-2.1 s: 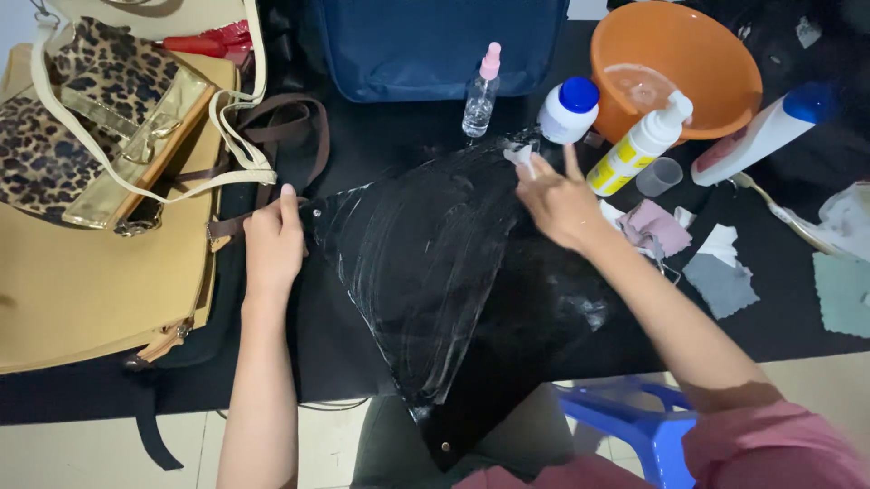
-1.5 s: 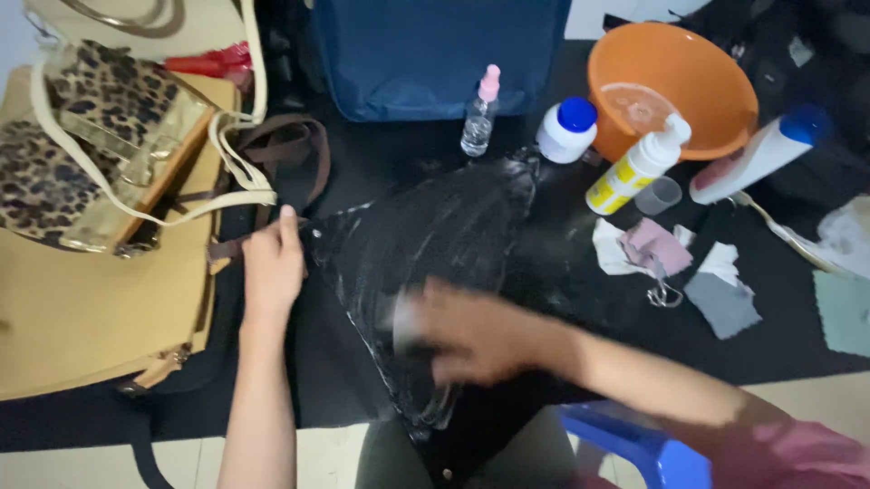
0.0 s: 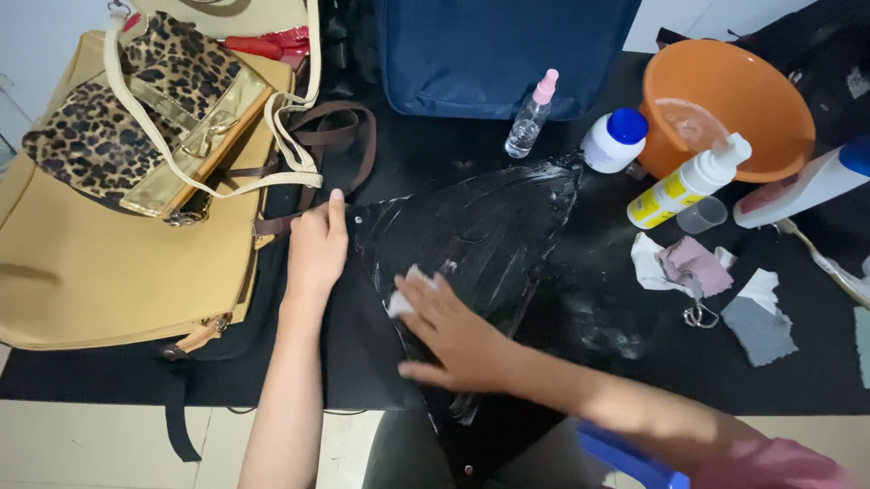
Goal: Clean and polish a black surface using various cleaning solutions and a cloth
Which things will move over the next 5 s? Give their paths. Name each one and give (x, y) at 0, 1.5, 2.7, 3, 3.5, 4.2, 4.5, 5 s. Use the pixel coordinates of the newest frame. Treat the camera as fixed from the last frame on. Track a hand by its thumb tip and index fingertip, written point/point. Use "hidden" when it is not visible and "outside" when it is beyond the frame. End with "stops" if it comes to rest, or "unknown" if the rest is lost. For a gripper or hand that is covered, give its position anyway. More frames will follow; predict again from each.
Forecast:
small white wiping cloth: (409, 289) (403, 275) (494, 259) (446, 330) (457, 415) (477, 222) (422, 420) (421, 378)
left hand: (338, 193)/(344, 230) (321, 191)/(351, 229) stops
right hand: (400, 367)/(400, 312) (406, 308)/(408, 269) (497, 302)/(497, 273) (471, 380)/(451, 321) (484, 452)/(449, 388) (468, 287)/(472, 250) (455, 450)/(420, 405) (453, 418)/(418, 361)

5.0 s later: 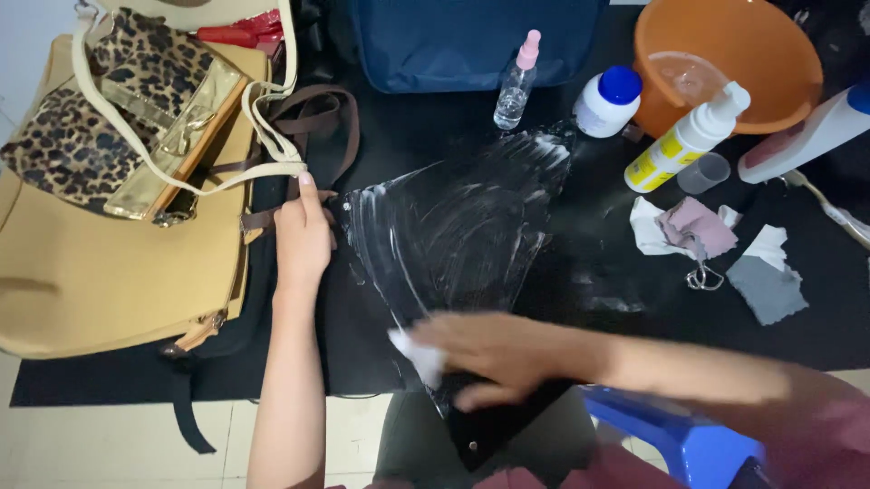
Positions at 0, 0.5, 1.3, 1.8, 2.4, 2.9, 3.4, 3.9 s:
small white wiping cloth: (417, 355) (386, 302) (486, 188) (406, 309) (443, 231) (426, 170) (537, 156) (557, 158)
left hand: (306, 176)/(342, 210) (308, 178)/(337, 223) (308, 179)/(336, 220) (310, 177)/(337, 229) (311, 177)/(339, 229) (300, 178)/(342, 214) (304, 180)/(338, 211) (306, 176)/(350, 211)
right hand: (452, 391)/(415, 338) (402, 342)/(385, 285) (480, 220)/(497, 199) (436, 333)/(407, 293) (459, 263)/(443, 246) (421, 204)/(419, 193) (538, 210)/(541, 206) (542, 210)/(552, 194)

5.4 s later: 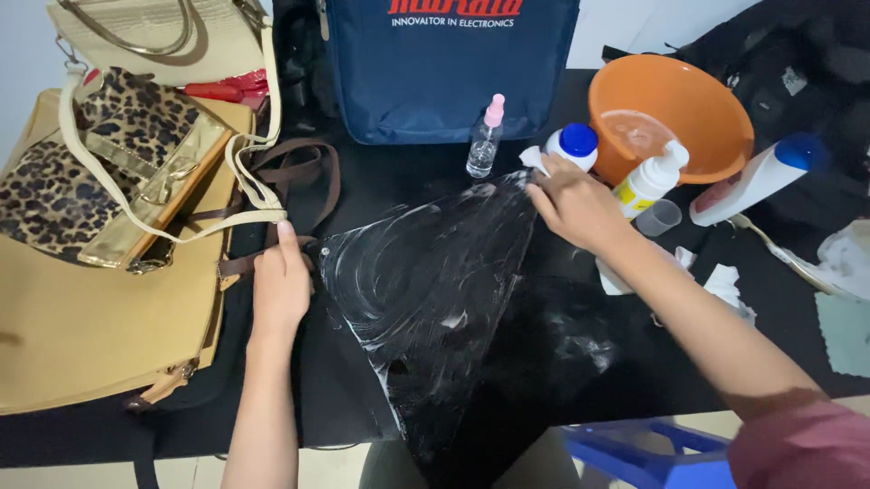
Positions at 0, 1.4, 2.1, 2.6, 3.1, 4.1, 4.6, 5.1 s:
small white wiping cloth: (533, 160) (429, 322) (482, 241) (464, 258) (457, 263) (416, 322) (542, 156) (414, 327)
left hand: (283, 224)/(319, 268) (283, 221)/(314, 270) (363, 277)/(344, 240) unknown
right hand: (517, 190)/(531, 186) (445, 362)/(432, 340) (484, 278)/(479, 245) (471, 305)/(465, 276) (462, 318)/(458, 279) (423, 341)/(433, 326) (542, 194)/(535, 174) (432, 341)/(437, 331)

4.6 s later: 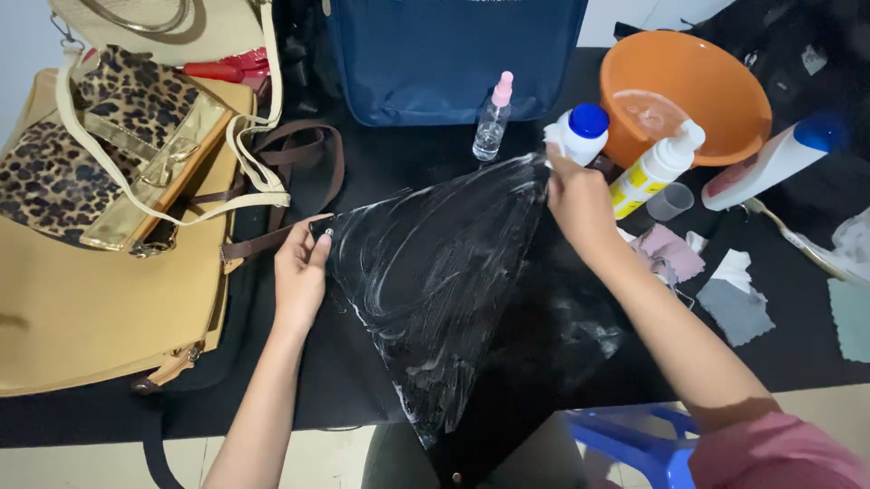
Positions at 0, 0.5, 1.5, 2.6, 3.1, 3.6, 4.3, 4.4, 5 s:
small white wiping cloth: (555, 139) (425, 311) (373, 233) (342, 252) (376, 244) (376, 312) (516, 191) (467, 285) (385, 224)
left hand: (324, 237)/(330, 219) (323, 235)/(331, 219) (289, 228)/(326, 235) (286, 224)/(324, 237) (287, 218)/(331, 235) (303, 219)/(328, 238) (311, 221)/(331, 229) (310, 221)/(331, 230) (286, 226)/(330, 230)
right hand: (554, 178)/(547, 157) (443, 325)/(448, 315) (342, 309)/(340, 256) (328, 315)/(330, 256) (373, 286)/(378, 244) (405, 346)/(379, 305) (503, 245)/(494, 214) (486, 330)/(462, 286) (373, 267)/(361, 235)

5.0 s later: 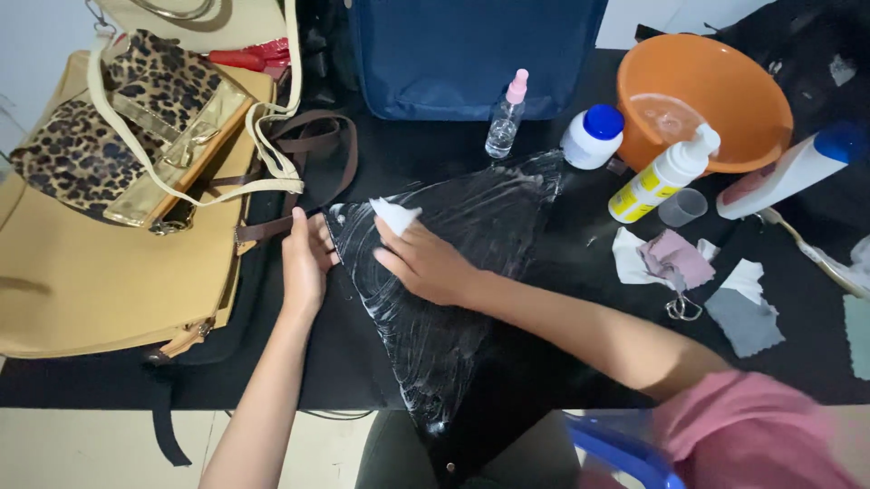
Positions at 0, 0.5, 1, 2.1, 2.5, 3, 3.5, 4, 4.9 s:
small white wiping cloth: (396, 215) (464, 175) (462, 286) (516, 220) (452, 374) (424, 412) (392, 392) (437, 345) (390, 334)
left hand: (299, 212)/(341, 219) (313, 206)/(344, 215) (303, 208)/(338, 223) (303, 208)/(335, 222) (302, 210)/(328, 230) (303, 210)/(333, 226) stops
right hand: (381, 256)/(371, 225) (423, 210)/(439, 186) (492, 320)/(461, 290) (526, 249)/(525, 239) (480, 399)/(448, 342) (450, 432)/(423, 408) (421, 415)/(389, 384) (461, 353)/(437, 335) (422, 359)/(402, 332)

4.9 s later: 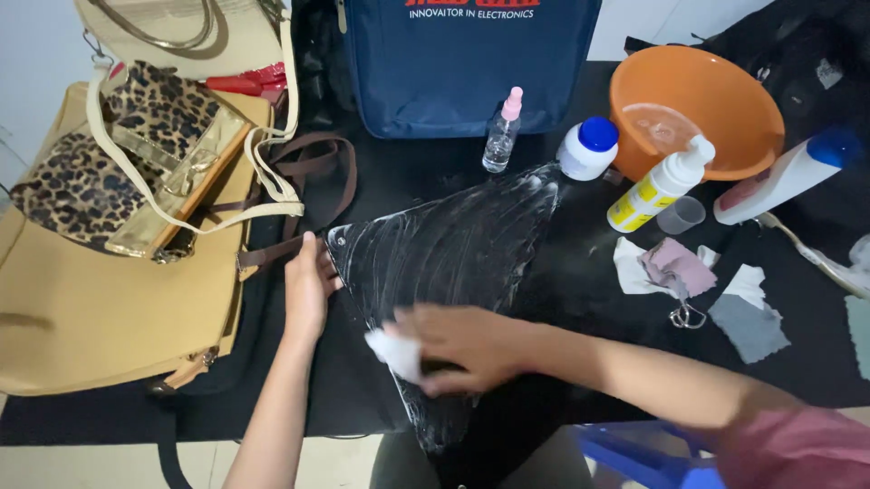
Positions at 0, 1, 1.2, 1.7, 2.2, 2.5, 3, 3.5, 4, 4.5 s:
small white wiping cloth: (396, 352) (504, 222) (540, 172) (501, 220) (499, 280) (520, 212) (473, 213) (387, 211) (477, 196) (497, 203)
left hand: (312, 234)/(339, 242) (311, 233)/(341, 244) (309, 233)/(340, 244) (308, 233)/(339, 244) (311, 231)/(338, 246) (312, 230)/(339, 246) (299, 234)/(334, 250) stops
right hand: (429, 376)/(408, 349) (491, 262)/(490, 233) (508, 217)/(513, 181) (500, 276)/(498, 253) (514, 344)/(495, 310) (497, 286)/(490, 258) (449, 266)/(455, 251) (366, 255)/(374, 229) (445, 246)/(458, 210) (476, 255)/(484, 238)

